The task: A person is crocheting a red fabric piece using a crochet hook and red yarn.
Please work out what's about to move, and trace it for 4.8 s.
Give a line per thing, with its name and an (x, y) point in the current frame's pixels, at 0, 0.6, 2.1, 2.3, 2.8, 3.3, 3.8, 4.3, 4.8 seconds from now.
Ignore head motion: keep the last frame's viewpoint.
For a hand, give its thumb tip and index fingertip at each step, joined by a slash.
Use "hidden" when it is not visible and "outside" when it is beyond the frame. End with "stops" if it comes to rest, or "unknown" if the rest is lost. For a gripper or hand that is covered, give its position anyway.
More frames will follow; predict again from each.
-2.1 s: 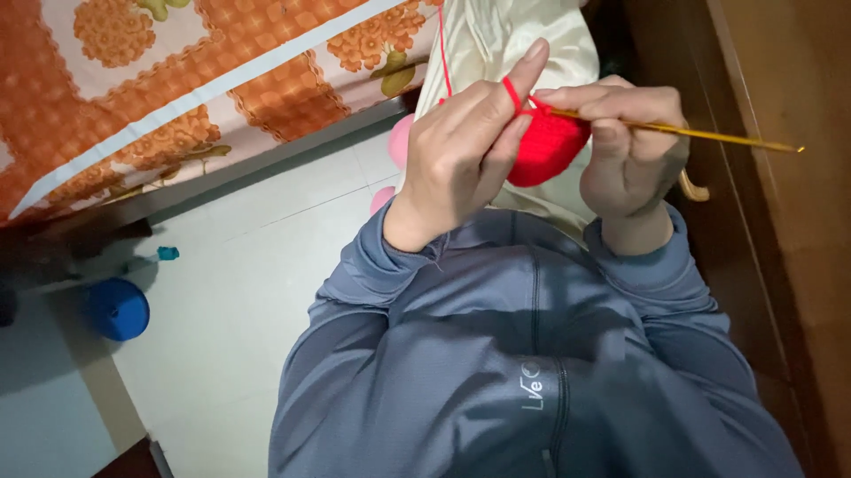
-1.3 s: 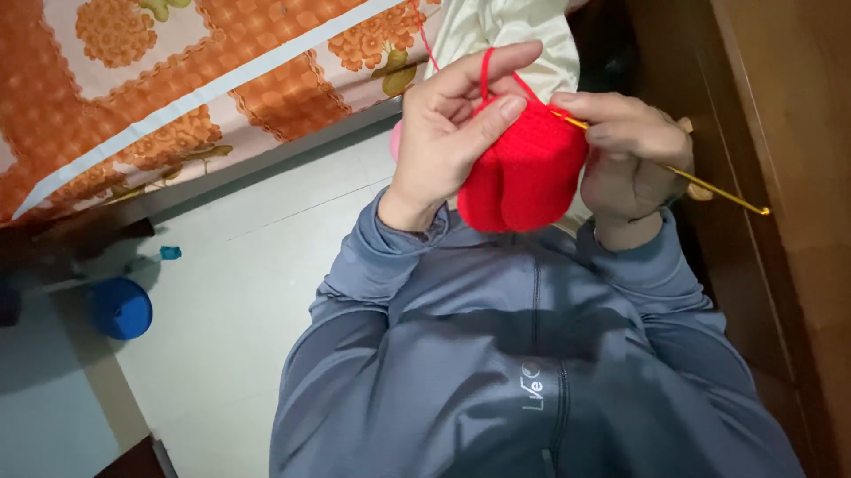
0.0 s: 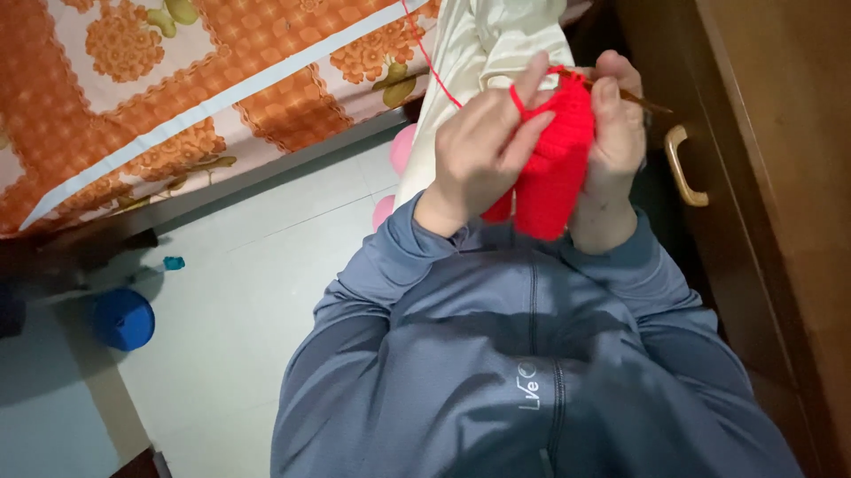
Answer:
red crocheted fabric piece: (549, 162) (518, 172) (539, 162) (535, 168) (528, 166) (533, 160) (523, 183) (532, 156) (537, 162)
gold crochet hook: (614, 90) (608, 142) (630, 107) (643, 94) (673, 93) (672, 113) (603, 171) (667, 110) (635, 144)
red yarn strand: (516, 100) (499, 68) (515, 75) (504, 83) (499, 83) (499, 90) stops
left hand: (543, 108)/(538, 63) (536, 123)/(518, 32) (543, 114)/(540, 43) (520, 125)/(532, 56) (514, 118)/(524, 54) (509, 116)/(523, 55) (528, 123)/(531, 52) (516, 108)/(532, 73) (531, 122)/(519, 59)
right hand: (613, 87)/(601, 60) (562, 129)/(550, 120) (595, 103)/(585, 96) (615, 94)/(596, 90) (631, 91)/(614, 101) (611, 110)/(593, 109) (563, 129)/(560, 133) (622, 105)/(609, 111) (597, 130)/(584, 115)

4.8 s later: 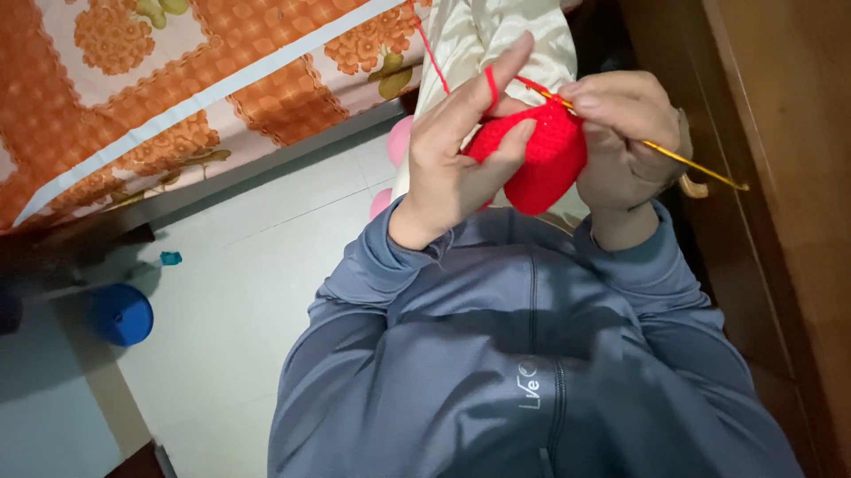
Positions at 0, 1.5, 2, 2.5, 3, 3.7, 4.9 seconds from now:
red crocheted fabric piece: (535, 157) (514, 199) (530, 160) (531, 169) (530, 163) (533, 132) (530, 148)
gold crochet hook: (636, 138) (693, 110) (616, 119) (647, 84) (675, 87) (634, 134) (661, 104)
red yarn strand: (492, 86) (509, 98) (510, 79) (506, 89) (507, 85) (515, 88) (504, 77)
left hand: (529, 115)/(515, 51) (525, 154)/(552, 80) (541, 122)/(540, 47) (526, 125)/(536, 59) (516, 112)/(531, 52) (510, 97)/(533, 56) (514, 93)/(532, 50)
right hand: (597, 123)/(583, 108) (630, 118)/(605, 122) (581, 123)/(552, 113) (618, 87)/(597, 93) (626, 91)/(606, 98) (584, 117)/(560, 106) (630, 105)/(611, 96)

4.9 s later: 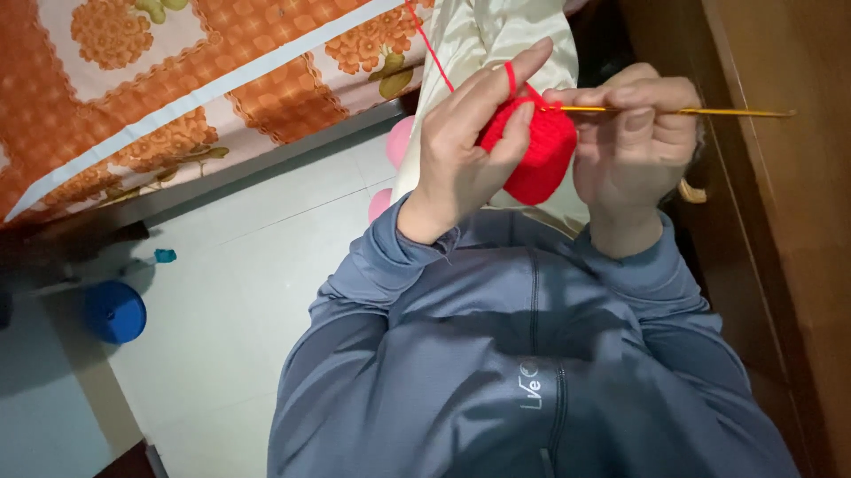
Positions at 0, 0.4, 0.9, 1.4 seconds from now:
red crocheted fabric piece: (535, 151) (548, 153) (532, 162) (515, 168)
gold crochet hook: (668, 110) (606, 138) (606, 92) (642, 125)
red yarn strand: (511, 80) (528, 107) (501, 75) (492, 63)
left hand: (520, 96)/(540, 54) (541, 117)/(553, 69) (529, 99)/(523, 36) (536, 123)/(517, 27)
right hand: (637, 110)/(617, 101) (574, 119)/(567, 102) (604, 95)/(589, 77) (591, 121)/(581, 115)

